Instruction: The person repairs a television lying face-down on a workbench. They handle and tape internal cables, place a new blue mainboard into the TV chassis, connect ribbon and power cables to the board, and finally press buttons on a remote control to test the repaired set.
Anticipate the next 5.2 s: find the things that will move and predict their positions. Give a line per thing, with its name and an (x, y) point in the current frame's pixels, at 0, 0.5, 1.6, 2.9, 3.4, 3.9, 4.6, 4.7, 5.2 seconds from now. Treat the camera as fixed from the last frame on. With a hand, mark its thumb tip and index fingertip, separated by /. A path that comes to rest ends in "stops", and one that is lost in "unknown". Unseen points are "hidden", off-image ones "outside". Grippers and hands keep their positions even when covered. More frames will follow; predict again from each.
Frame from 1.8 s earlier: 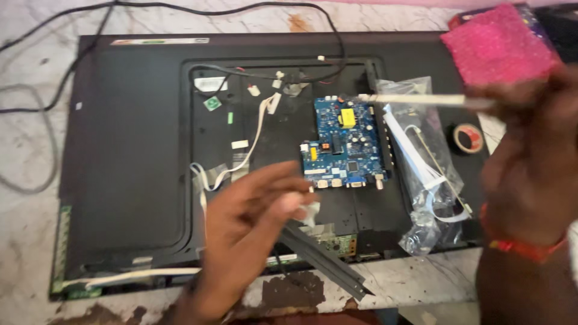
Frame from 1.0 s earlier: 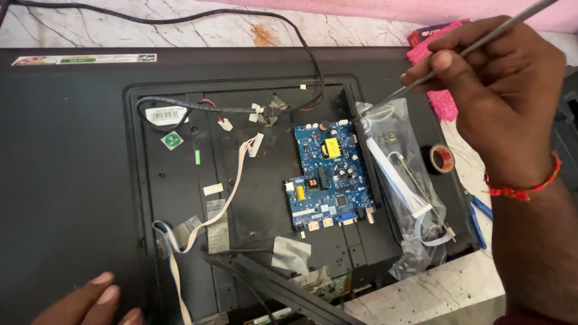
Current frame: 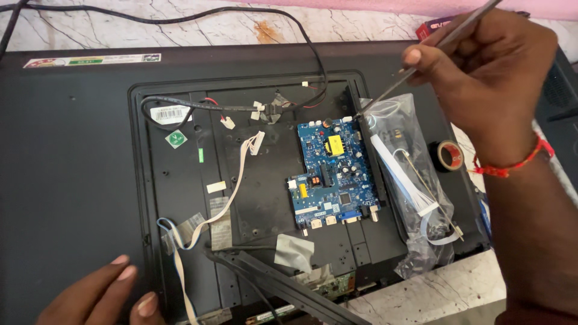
long screwdriver with red handle: (461, 30) (470, 40) (427, 93) (416, 96) (413, 88) (419, 87) outside outside outside
left hand: (145, 286)/(125, 272) (145, 282)/(130, 266) (152, 278)/(139, 262) (147, 281)/(133, 264) (148, 280)/(134, 263) (147, 282)/(133, 266) (262, 293)/(228, 249) (309, 286)/(285, 209) (317, 237)/(314, 151)
right hand: (419, 42)/(422, 44) (415, 53)/(420, 46) (424, 58)/(419, 58) (407, 59)/(407, 72) (397, 66)/(399, 73) (408, 72)/(407, 78) (546, 137)/(525, 130) (547, 168)/(531, 160) (540, 234)/(538, 224)

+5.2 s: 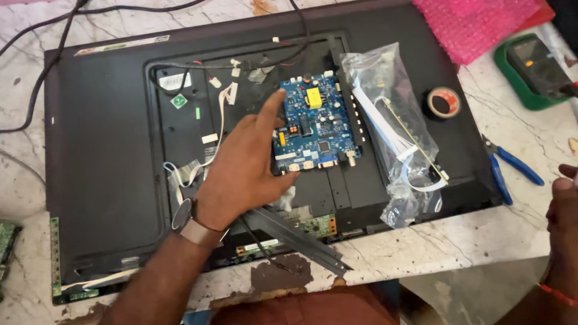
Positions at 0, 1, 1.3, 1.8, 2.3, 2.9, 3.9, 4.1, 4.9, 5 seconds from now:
long screwdriver with red handle: (574, 181) (476, 144) stops
white ribbon cable: (191, 178) (192, 223) (171, 166) (183, 174) (181, 174) (187, 182) (191, 179) stops
black power cord with white connector: (230, 66) (230, 66) (230, 66) (230, 66) (230, 66) (230, 66) (230, 66) (230, 66) (153, 30) (147, 31)
thin red-black wire with small white plug: (293, 60) (293, 60) (293, 60) (293, 60) (293, 60) (293, 60) (293, 60) (287, 37) (288, 68) (288, 67)
left hand: (293, 174)/(278, 90) (228, 116)/(216, 97) (251, 142)/(253, 129) (261, 160)/(271, 151) (260, 161)/(266, 154) (275, 159)/(270, 153) (243, 141)/(234, 132) (235, 111)/(221, 74) (163, 39)/(149, 23) (157, 43)/(141, 21)
right hand: (564, 183)/(567, 174) (516, 157)/(532, 146) (346, 156)/(341, 127) (298, 156)/(287, 145) (296, 158)/(291, 147) (305, 151)/(296, 150) (310, 60)/(305, 37) (285, 41)/(275, 25) (302, 72)/(296, 69) (303, 74)/(297, 68)

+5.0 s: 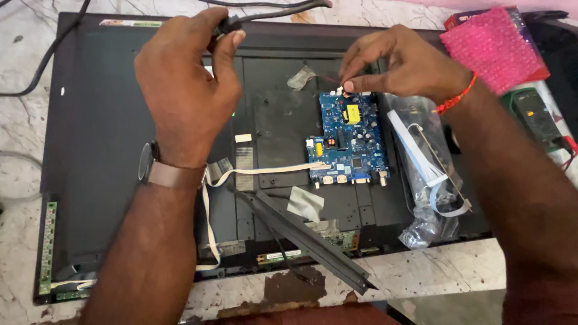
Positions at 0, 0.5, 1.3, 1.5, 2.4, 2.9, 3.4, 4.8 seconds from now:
black power cord with white connector: (226, 24) (230, 34) (221, 28) (219, 26) (137, 45) (201, 78) (251, 87) (275, 95)
left hand: (231, 38)/(224, 14) (234, 42)/(229, 44) (230, 47)/(230, 49) (224, 33)/(212, 29) (114, 0)/outside (213, 63)/(164, 12) (280, 139)/(282, 132) (289, 149)/(292, 145)
right hand: (350, 92)/(345, 85) (348, 86)/(340, 81) (348, 93)/(344, 91) (335, 94)/(334, 80) (205, 125)/(189, 46) (239, 101)/(233, 90) (301, 138)/(301, 116) (349, 171)/(348, 146)

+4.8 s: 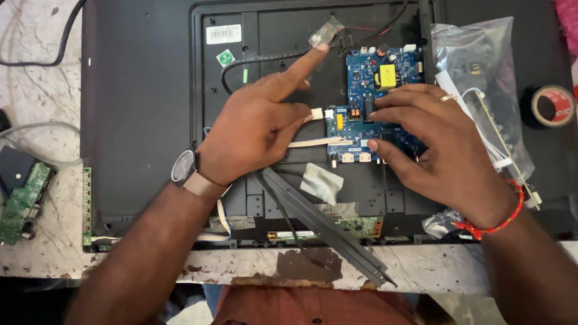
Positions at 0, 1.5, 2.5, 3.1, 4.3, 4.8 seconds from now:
black power cord with white connector: (289, 54) (232, 74) (310, 48) stops
thin black sleeved cable: (290, 226) hidden (261, 190) (254, 180) (360, 102) (361, 108)
long black plastic bracket: (327, 226) (327, 226) (322, 223) (349, 192) (326, 227) (326, 227)
left hand: (302, 119)/(306, 115) (318, 126)/(316, 114) (274, 258)/(276, 247) (274, 250)/(277, 243) (331, 120)/(338, 110) (334, 122)/(337, 112)
right hand: (375, 148)/(375, 117) (378, 144)/(372, 119) (380, 269)/(372, 232) (391, 233)/(393, 205) (407, 119)/(396, 82) (411, 117)/(392, 102)

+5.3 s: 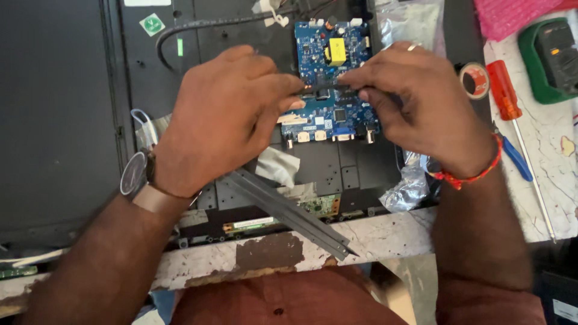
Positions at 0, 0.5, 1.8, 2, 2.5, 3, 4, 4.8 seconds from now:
thin black sleeved cable: (318, 88) (318, 92) (320, 102) (322, 102) (315, 101) (308, 99) (261, 114) (261, 114)
clear plastic bag of cables: (412, 36) (412, 36) (412, 36) (412, 36) (412, 36) (412, 36) (412, 36) (425, 108)
left hand: (294, 103)/(297, 89) (296, 106)/(297, 91) (292, 113)/(297, 101) (296, 112)/(299, 101) (295, 115)/(315, 93) (293, 132)/(341, 98) (244, 261)/(242, 201) (245, 246)/(238, 211)
right hand: (368, 93)/(346, 80) (370, 98)/(345, 88) (364, 111)/(344, 101) (364, 117)/(356, 107) (402, 89)/(391, 72) (364, 111)/(352, 104) (399, 164)/(446, 109) (413, 156)/(465, 117)

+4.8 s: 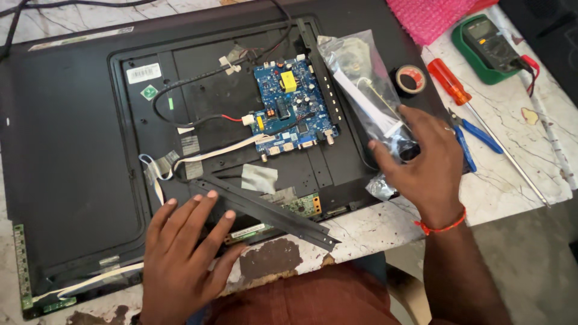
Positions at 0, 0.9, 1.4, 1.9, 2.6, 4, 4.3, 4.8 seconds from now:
long black plastic bracket: (266, 212) (266, 212) (266, 212) (266, 212) (272, 174) (277, 165) stops
clear plastic bag of cables: (370, 104) (390, 90) (483, 51) (468, 54) (434, 60) stops
left hand: (241, 245)/(229, 213) (221, 257)/(207, 233) (156, 274)/(120, 255) (146, 279)/(75, 258) (223, 206)/(218, 178) (228, 176)/(236, 157) (232, 175)/(236, 156) (236, 174)/(237, 157)
right hand: (375, 146)/(403, 103) (412, 124)/(418, 94) (474, 101)/(485, 72) unknown

